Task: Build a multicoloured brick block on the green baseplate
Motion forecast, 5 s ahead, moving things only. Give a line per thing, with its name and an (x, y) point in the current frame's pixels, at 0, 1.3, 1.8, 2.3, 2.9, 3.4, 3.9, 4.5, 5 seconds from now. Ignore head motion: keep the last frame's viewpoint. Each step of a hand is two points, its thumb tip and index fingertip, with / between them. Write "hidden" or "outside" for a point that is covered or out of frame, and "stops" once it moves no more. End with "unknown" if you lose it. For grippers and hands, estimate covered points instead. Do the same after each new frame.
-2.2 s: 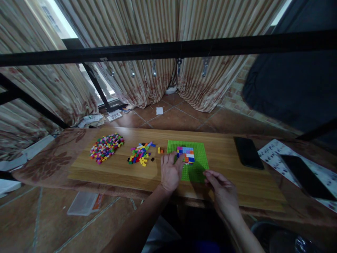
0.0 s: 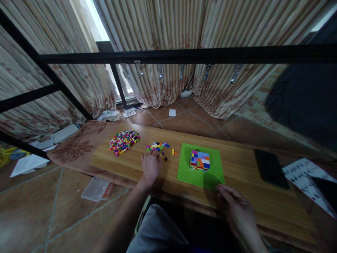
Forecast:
small yellow brick: hidden (184, 165) (196, 178) (198, 187) (210, 187) (203, 175) (194, 162) (196, 163) (196, 164)
left hand: (159, 156)/(160, 156) (189, 169)/(187, 163) (198, 178)/(197, 179) (198, 184)/(195, 187) (160, 159)/(163, 155) (181, 173)/(184, 167) (190, 174)/(195, 164) (193, 175)/(197, 163) (194, 176)/(198, 164)
right hand: (219, 187)/(219, 186) (230, 183)/(228, 183) (208, 185)/(204, 177) (200, 188)/(196, 184) (211, 188)/(210, 183) (203, 176)/(200, 171) (197, 164)/(191, 161) (201, 167)/(195, 162) (201, 169)/(194, 163)

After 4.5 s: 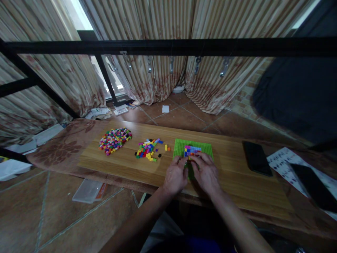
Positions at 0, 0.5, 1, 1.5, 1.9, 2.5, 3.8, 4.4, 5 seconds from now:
small yellow brick: hidden hidden hidden hidden hidden (181, 159) (187, 155) (187, 153) (187, 157)
left hand: (186, 169)/(190, 158) (188, 171)/(191, 159) (176, 172)/(179, 163) (152, 163)/(156, 159) (159, 163)/(161, 160) (180, 159)/(183, 159) (188, 156)/(188, 154) (188, 154)/(185, 154) (145, 164)/(147, 162)
right hand: (194, 162)/(188, 157) (194, 163)/(187, 158) (196, 165)/(189, 157) (187, 180)/(182, 173) (200, 185)/(195, 180) (212, 183)/(208, 178) (193, 164)/(188, 155) (194, 163)/(188, 154) (214, 180)/(213, 172)

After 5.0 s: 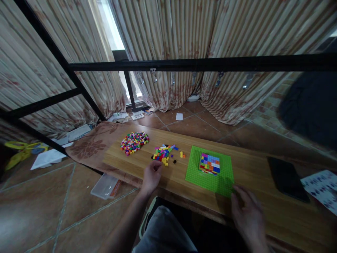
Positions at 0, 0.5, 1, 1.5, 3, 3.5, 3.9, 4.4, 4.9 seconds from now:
small yellow brick: hidden hidden hidden (185, 166) (209, 162) (208, 160) (206, 166) (206, 166) hidden
left hand: (161, 167)/(163, 165) (164, 166)/(168, 163) (168, 165)/(170, 166) (183, 169)/(185, 169) (202, 164)/(203, 165) (203, 164)/(202, 161) (192, 165)/(193, 160) (188, 183)/(190, 173) (185, 182)/(189, 179)
right hand: (234, 194)/(232, 186) (236, 195)/(235, 188) (236, 194)/(233, 188) (235, 194)/(231, 188) (234, 194)/(230, 187) (234, 194)/(229, 187) (234, 182)/(232, 176) (227, 178)/(226, 172) (197, 155)/(199, 161)

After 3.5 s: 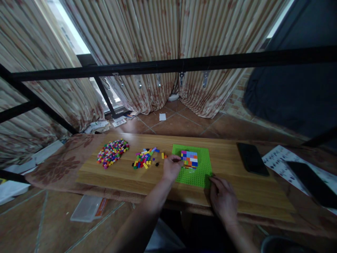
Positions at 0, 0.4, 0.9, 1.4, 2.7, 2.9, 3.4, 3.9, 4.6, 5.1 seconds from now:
small yellow brick: (182, 160) (181, 166) (181, 166) hidden hidden hidden hidden hidden hidden hidden
white brick: hidden hidden hidden hidden hidden hidden hidden hidden (153, 158) (183, 157)
left hand: (183, 162)/(182, 160) (173, 166)/(174, 160) (171, 185)/(172, 175) (168, 185)/(171, 181) (150, 169)/(139, 154) (151, 167)/(141, 151) (138, 160)/(136, 150) (137, 159)/(135, 152) (136, 158)/(135, 152) (139, 159)/(139, 153)
right hand: (213, 185)/(209, 179) (212, 174)/(210, 168) (204, 172)/(204, 166) (177, 155)/(181, 160) (154, 154)/(157, 147) (151, 153)/(155, 147) (148, 151)/(146, 149) (146, 156)/(145, 155) (156, 159)/(152, 159) (187, 156)/(183, 157)

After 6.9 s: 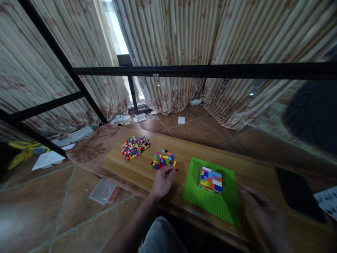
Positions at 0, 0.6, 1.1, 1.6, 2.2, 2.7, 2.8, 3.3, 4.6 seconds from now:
long yellow brick: hidden hidden hidden (211, 194) (220, 173) (214, 171) stops
left hand: (176, 170)/(178, 170) (164, 159)/(170, 158) (168, 159)/(171, 159) (212, 194)/(213, 196) (198, 171)/(200, 168) (209, 166)/(212, 170) (211, 167)/(213, 173) (210, 168)/(213, 172) (150, 170)/(152, 167)
right hand: (241, 189)/(239, 187) (248, 209)/(244, 206) (248, 210)/(244, 206) (214, 197)/(209, 190) (225, 176)/(221, 173) (220, 172)/(215, 171) (220, 172)/(215, 171) (218, 173)/(214, 172) (179, 173)/(175, 170)

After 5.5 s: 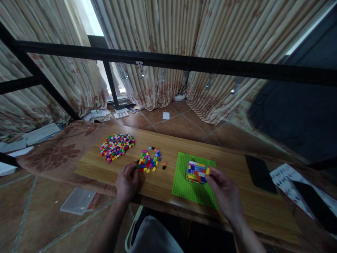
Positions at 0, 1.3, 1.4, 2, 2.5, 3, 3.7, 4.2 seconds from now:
small yellow brick: hidden hidden hidden hidden (154, 170) (154, 171) (182, 180) (208, 166)
left hand: (137, 170)/(138, 166) (199, 175)/(209, 167) (200, 176)/(210, 169) (189, 174)/(198, 165) (139, 174)/(141, 168) (141, 174)/(142, 165) (142, 174)/(142, 166) (168, 168)/(171, 160)
right hand: (206, 176)/(206, 168) (207, 173)/(205, 165) (207, 172)/(205, 165) (216, 173)/(215, 164) (204, 186)/(201, 181) (157, 174)/(155, 172) (181, 183)/(179, 180) (211, 168)/(207, 166)

